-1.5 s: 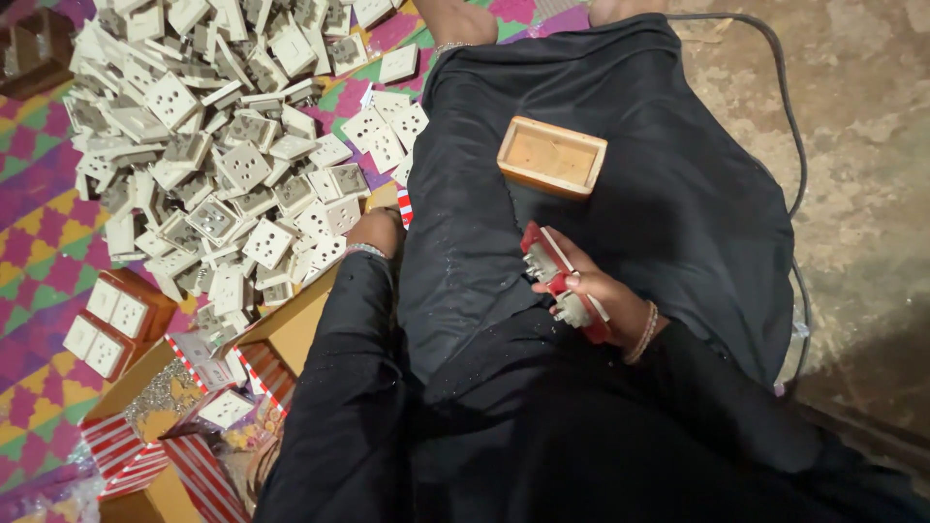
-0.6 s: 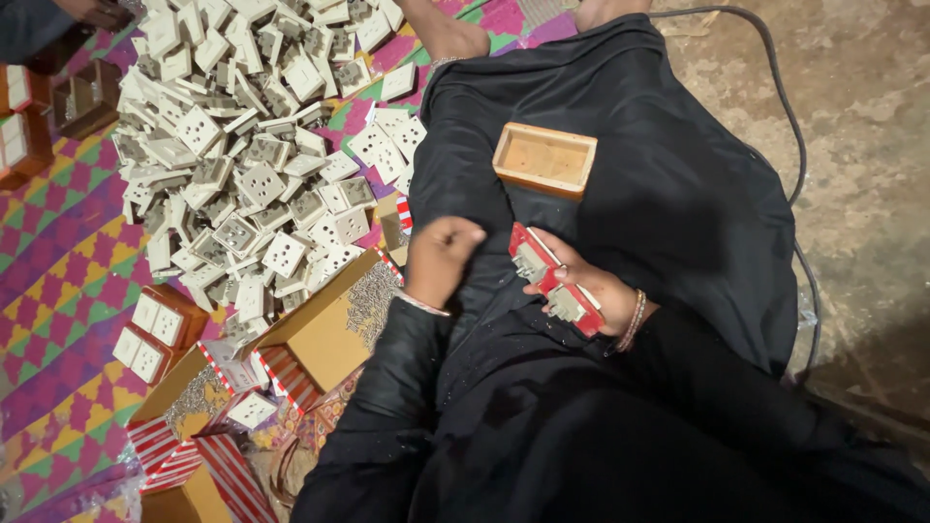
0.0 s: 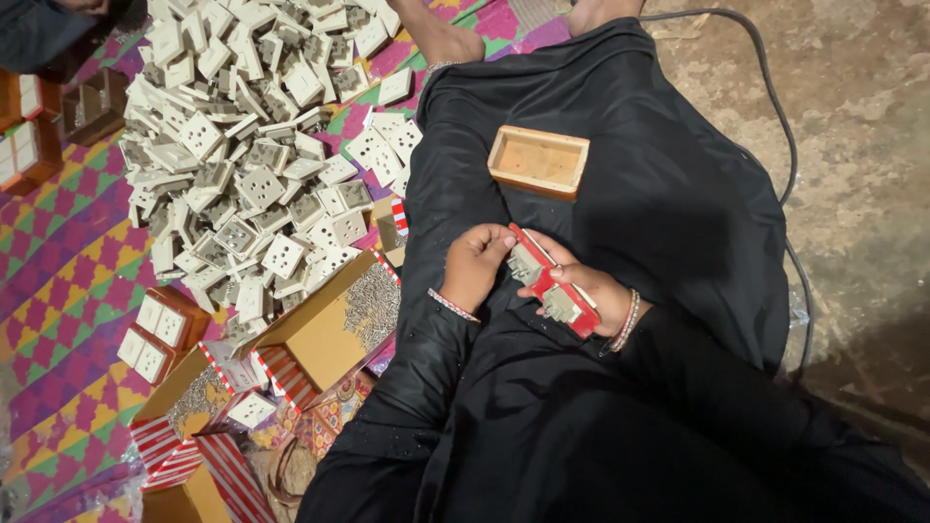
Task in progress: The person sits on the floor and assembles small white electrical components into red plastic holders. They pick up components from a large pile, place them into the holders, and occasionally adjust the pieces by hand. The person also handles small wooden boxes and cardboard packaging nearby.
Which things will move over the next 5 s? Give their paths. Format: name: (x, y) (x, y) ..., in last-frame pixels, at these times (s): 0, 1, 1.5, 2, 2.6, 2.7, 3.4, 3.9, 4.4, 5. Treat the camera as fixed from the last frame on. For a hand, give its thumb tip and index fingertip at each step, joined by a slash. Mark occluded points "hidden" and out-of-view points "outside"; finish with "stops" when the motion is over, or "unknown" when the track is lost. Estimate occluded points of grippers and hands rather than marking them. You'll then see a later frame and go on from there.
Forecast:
left hand: (511, 238)/(514, 240) (510, 240)/(505, 245) (507, 241)/(504, 244) (506, 243)/(503, 247) stops
right hand: (555, 270)/(524, 234) (553, 271)/(518, 236) (552, 271)/(518, 238) (550, 272)/(517, 240) (547, 274)/(515, 241) (548, 273)/(515, 240) (543, 277)/(514, 243) (539, 280)/(512, 245) (532, 288)/(511, 246) (544, 279)/(511, 245)

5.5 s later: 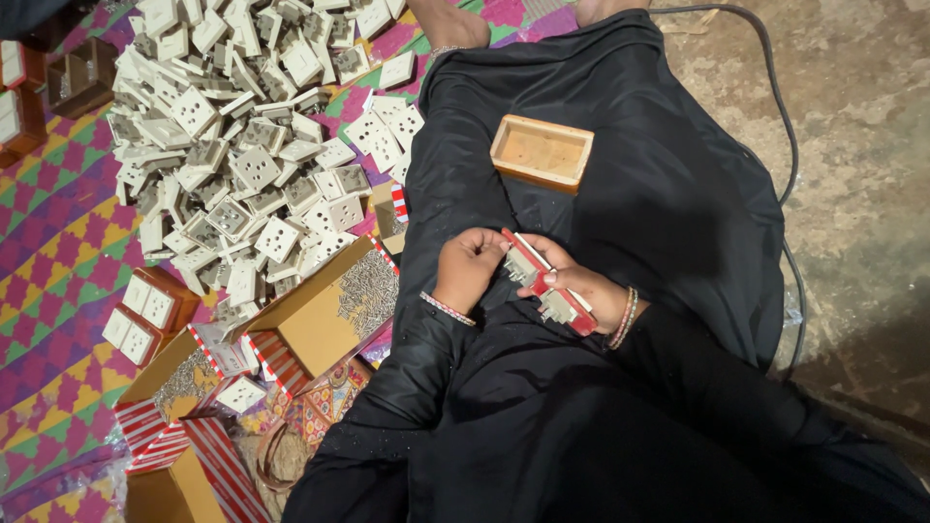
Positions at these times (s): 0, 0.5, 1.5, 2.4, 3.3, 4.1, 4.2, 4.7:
left hand: (503, 244)/(507, 246) (504, 246)/(502, 247) (494, 252)/(508, 245) (497, 253)/(507, 246) (405, 232)/(404, 223) (455, 241)/(457, 240) (471, 251)/(475, 249) (493, 258)/(498, 254)
right hand: (549, 275)/(514, 240) (547, 276)/(516, 241) (546, 276)/(515, 241) (550, 272)/(516, 237) (576, 254)/(537, 221) (580, 252)/(530, 241) (581, 252)/(531, 245) (580, 256)/(530, 250)

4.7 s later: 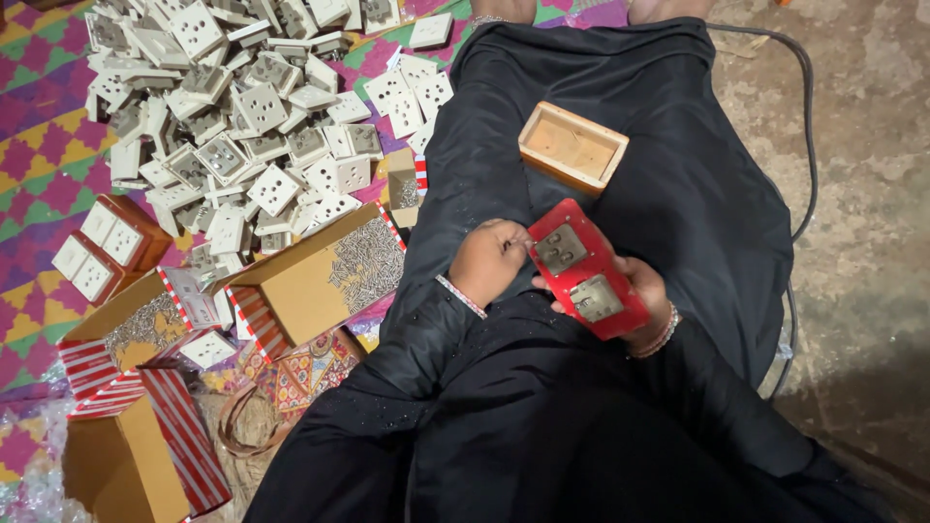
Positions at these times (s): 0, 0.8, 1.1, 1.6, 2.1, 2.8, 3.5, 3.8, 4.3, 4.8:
red plate with two white sockets: (583, 270) (585, 271) (587, 269) (588, 273) (583, 274) (584, 278) (585, 278) (581, 276) (555, 277) (551, 272)
left hand: (520, 244)/(526, 241) (524, 242)/(524, 240) (527, 248)/(528, 242) (528, 250)/(532, 242) (522, 251)/(522, 237) (522, 255)/(525, 240) (522, 256)/(528, 241) (516, 247)/(526, 234) (517, 268)/(514, 281) (515, 270)/(521, 275)
right hand: (615, 256)/(560, 242) (621, 256)/(561, 244) (623, 255)/(562, 245) (624, 258)/(560, 248) (621, 260)/(558, 251) (617, 264)/(555, 254) (617, 266)/(554, 255) (612, 269)/(557, 242) (542, 315)/(534, 248) (533, 319)/(546, 239)

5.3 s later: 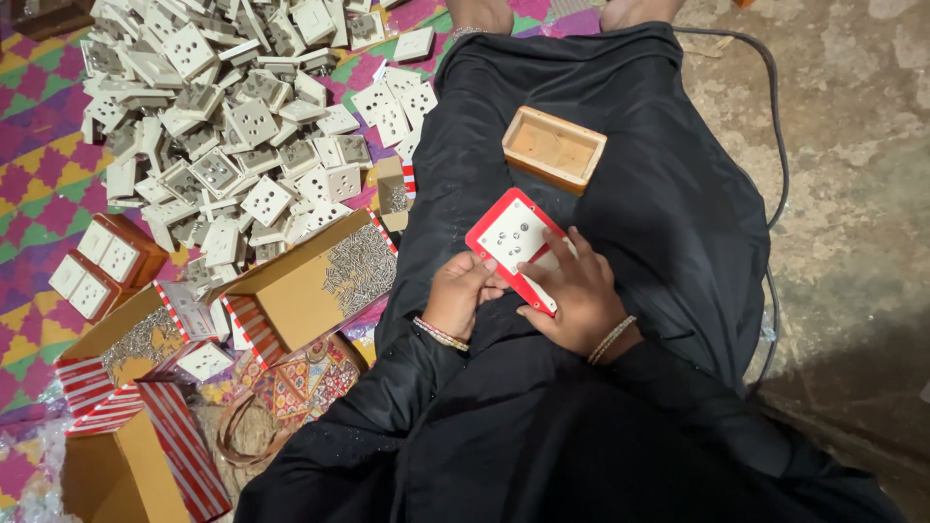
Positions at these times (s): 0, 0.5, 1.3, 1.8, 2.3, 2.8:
red plate with two white sockets: (532, 259) (532, 260) (666, 198) (631, 213) (585, 237) (586, 265)
left hand: (489, 262)/(497, 267) (491, 260)/(498, 264) (535, 214)/(536, 213) (545, 211)/(544, 211) (528, 203)/(526, 200) (582, 226)/(576, 223)
right hand: (526, 314)/(520, 264) (529, 310)/(515, 265) (635, 255)/(699, 185) (615, 264)/(647, 213) (589, 285)/(597, 241) (581, 297)/(582, 256)

